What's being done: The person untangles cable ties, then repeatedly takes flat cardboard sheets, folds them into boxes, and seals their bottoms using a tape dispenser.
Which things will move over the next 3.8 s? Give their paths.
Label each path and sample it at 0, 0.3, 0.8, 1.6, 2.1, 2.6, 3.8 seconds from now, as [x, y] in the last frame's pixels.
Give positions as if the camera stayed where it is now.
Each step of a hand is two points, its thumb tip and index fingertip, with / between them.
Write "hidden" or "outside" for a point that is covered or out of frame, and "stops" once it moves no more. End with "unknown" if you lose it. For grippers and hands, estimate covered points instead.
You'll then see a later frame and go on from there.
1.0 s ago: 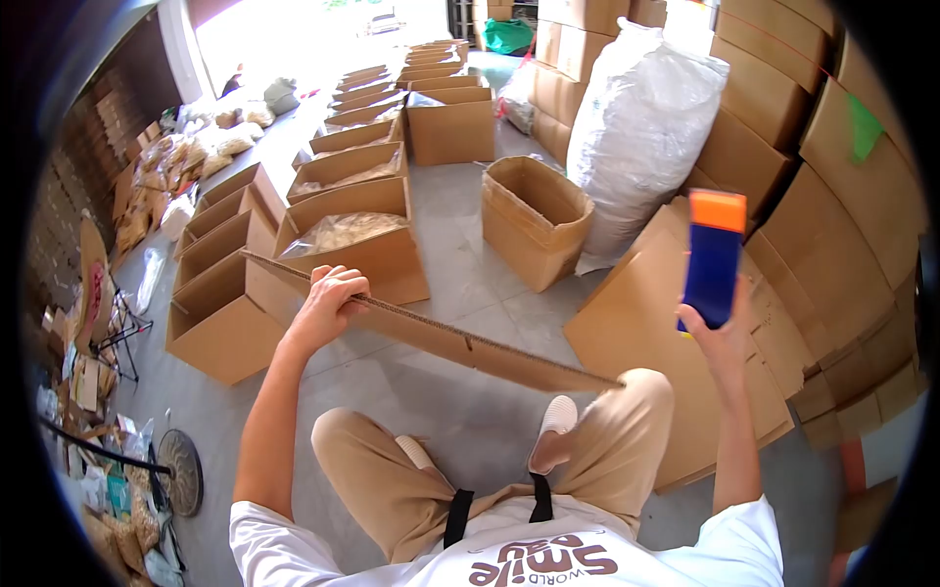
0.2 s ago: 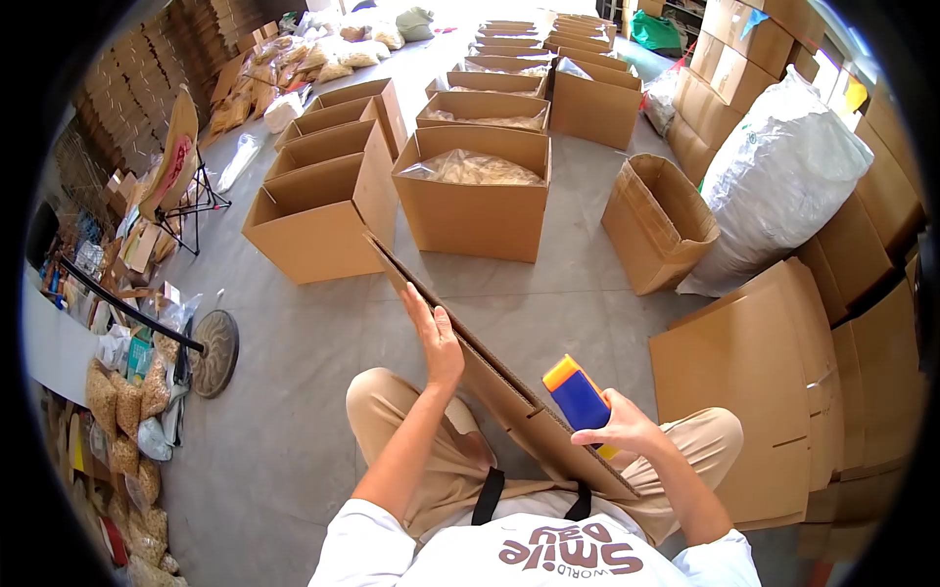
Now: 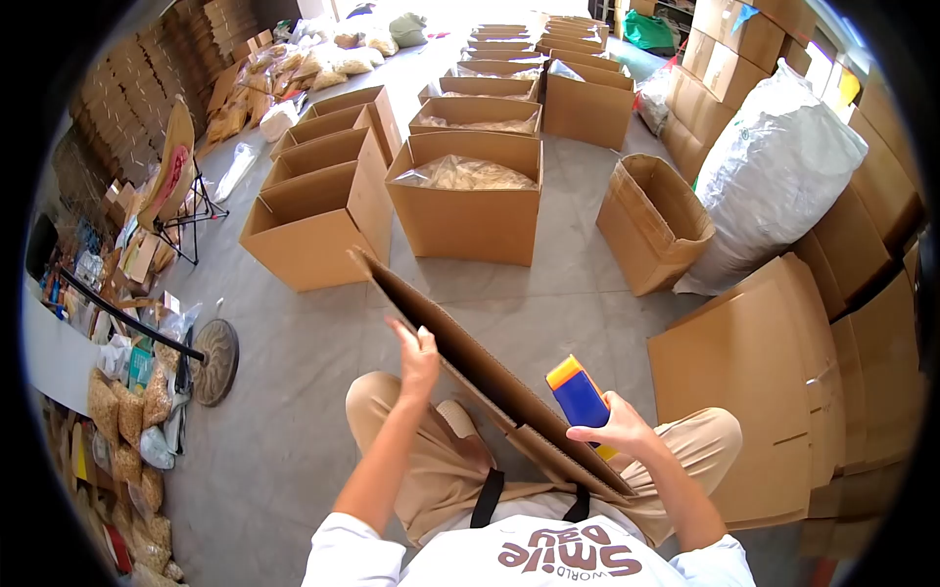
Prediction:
brown cardboard box: [492, 387] [490, 374] [526, 368] [557, 374] [553, 362] [534, 381] [527, 388]
blue and orange tape dispenser: [583, 401] [616, 359] [597, 285] [598, 420] [668, 278] [595, 362] [526, 357]
left hand: [426, 328]/[391, 317] [438, 372]/[445, 361] [440, 302]/[393, 255] [470, 381]/[449, 334] [470, 367]/[494, 307] [475, 310]/[460, 299] [456, 286]/[466, 297]
right hand: [571, 435]/[597, 405] [596, 396]/[632, 369] [573, 321]/[606, 295] [567, 463]/[596, 437] [661, 301]/[659, 287] [597, 375]/[593, 366] [551, 359]/[539, 365]

